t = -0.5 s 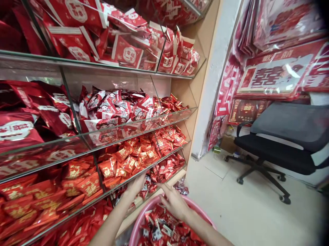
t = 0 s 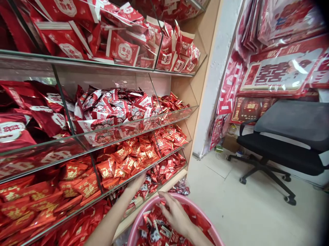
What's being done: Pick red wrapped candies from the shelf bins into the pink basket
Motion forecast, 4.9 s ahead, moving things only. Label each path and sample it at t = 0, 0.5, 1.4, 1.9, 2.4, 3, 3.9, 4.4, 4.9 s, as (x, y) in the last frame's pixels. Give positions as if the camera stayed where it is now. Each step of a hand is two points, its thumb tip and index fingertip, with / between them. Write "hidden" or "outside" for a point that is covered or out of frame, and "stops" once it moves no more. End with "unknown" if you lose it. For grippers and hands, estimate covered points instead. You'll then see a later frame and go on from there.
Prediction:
pink plastic basket: (174, 231) (172, 238) (173, 243) (175, 239) (175, 241) (174, 243) (174, 241) (175, 243) outside
right hand: (163, 206)/(158, 194) (182, 211)/(178, 199) (218, 234)/(217, 226) (220, 238)/(217, 231) unknown

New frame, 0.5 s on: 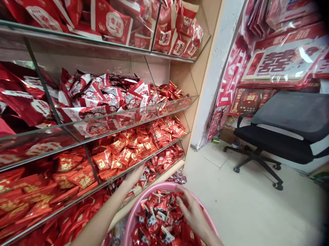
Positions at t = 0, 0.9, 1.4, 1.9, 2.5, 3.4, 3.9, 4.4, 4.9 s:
pink plastic basket: (169, 223) (170, 227) (172, 223) (172, 224) (171, 226) (171, 225) (172, 226) (172, 230) (173, 236)
left hand: (144, 167)/(146, 161) (158, 191)/(162, 181) (163, 191)/(166, 186) (161, 190)/(164, 183) (146, 173)/(150, 163) (149, 166)/(151, 166) (150, 164)/(149, 167) (144, 165)/(145, 170) (135, 198)/(135, 199)
right hand: (179, 198)/(175, 188) (212, 218)/(211, 211) (213, 221)/(211, 215) unknown

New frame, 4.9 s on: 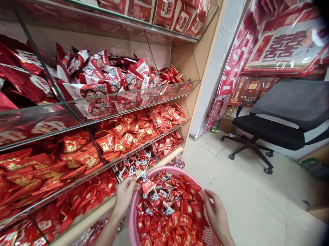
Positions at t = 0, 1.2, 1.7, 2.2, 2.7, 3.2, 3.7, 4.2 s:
pink plastic basket: (171, 209) (174, 211) (174, 208) (174, 205) (174, 206) (174, 205) (172, 201) (173, 200)
red and white wrapped candy: (147, 184) (156, 217) (159, 215) (160, 210) (160, 212) (158, 212) (158, 212) hidden
left hand: (137, 178)/(137, 180) (151, 218)/(151, 226) (154, 215)/(153, 225) (155, 210)/(156, 217) (155, 215)/(154, 222) (150, 210)/(149, 218) (138, 193)/(138, 180) (137, 193)/(141, 181)
right hand: (205, 197)/(204, 193) (206, 198)/(204, 194) (205, 197)/(203, 193) (206, 197)/(203, 195) (205, 197)/(203, 195) (205, 198)/(203, 195) (185, 173)/(181, 168) (154, 162)/(154, 163)

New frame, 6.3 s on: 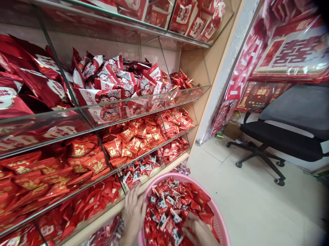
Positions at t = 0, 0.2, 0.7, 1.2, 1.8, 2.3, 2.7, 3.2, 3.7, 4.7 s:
pink plastic basket: (181, 215) (181, 213) (176, 207) (176, 201) (181, 213) (182, 213) (181, 212) (179, 204) (177, 204) (180, 210)
bunch of red, black and white candies: hidden hidden hidden hidden (171, 190) (170, 201) (155, 200) (153, 180) (152, 166) hidden
right hand: (182, 225)/(184, 235) (177, 201)/(177, 207) (153, 163)/(151, 163) (152, 162)/(153, 163) (173, 191)/(178, 198) (171, 203)/(177, 210) (160, 201)/(159, 205) (156, 186)/(155, 188) (154, 167)/(151, 164) (146, 166)/(148, 168)

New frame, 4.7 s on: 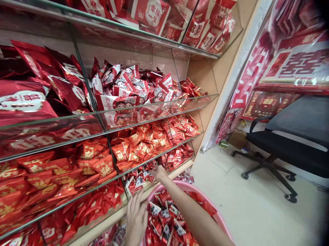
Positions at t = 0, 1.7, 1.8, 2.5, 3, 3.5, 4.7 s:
red and white wrapped candy: hidden hidden (160, 193) (161, 172) (162, 170) hidden hidden
red and white wrapped candy: hidden hidden hidden hidden hidden (177, 212) (148, 180)
left hand: (143, 209)/(149, 200) (146, 213)/(149, 207) (146, 213)/(149, 207) (151, 207)/(149, 202) stops
right hand: (150, 171)/(152, 173) (166, 197)/(167, 199) (167, 199)/(169, 199) (161, 173)/(162, 175) (162, 169)/(161, 172) (183, 210)/(187, 217) (145, 182)/(151, 171)

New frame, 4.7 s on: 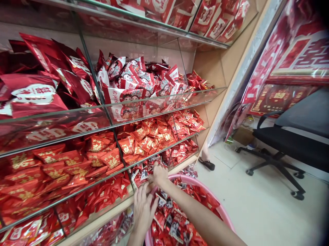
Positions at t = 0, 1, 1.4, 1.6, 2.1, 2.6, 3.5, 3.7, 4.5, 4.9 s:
red, black and white wrapped candy: hidden hidden hidden hidden (159, 197) (160, 198) (146, 172) (145, 172) hidden hidden
left hand: (155, 198)/(154, 194) (156, 197)/(155, 197) (156, 198)/(154, 196) (156, 197)/(154, 194) (156, 194)/(155, 188) (158, 204)/(156, 194) (149, 202)/(155, 190) stops
right hand: (150, 175)/(155, 165) outside/(172, 236) (163, 240)/(167, 233) (165, 216)/(163, 213) (164, 195)/(160, 195) (165, 195)/(163, 201) (143, 160)/(143, 163) (143, 160)/(143, 162) (178, 191)/(182, 198) (179, 209)/(185, 216)

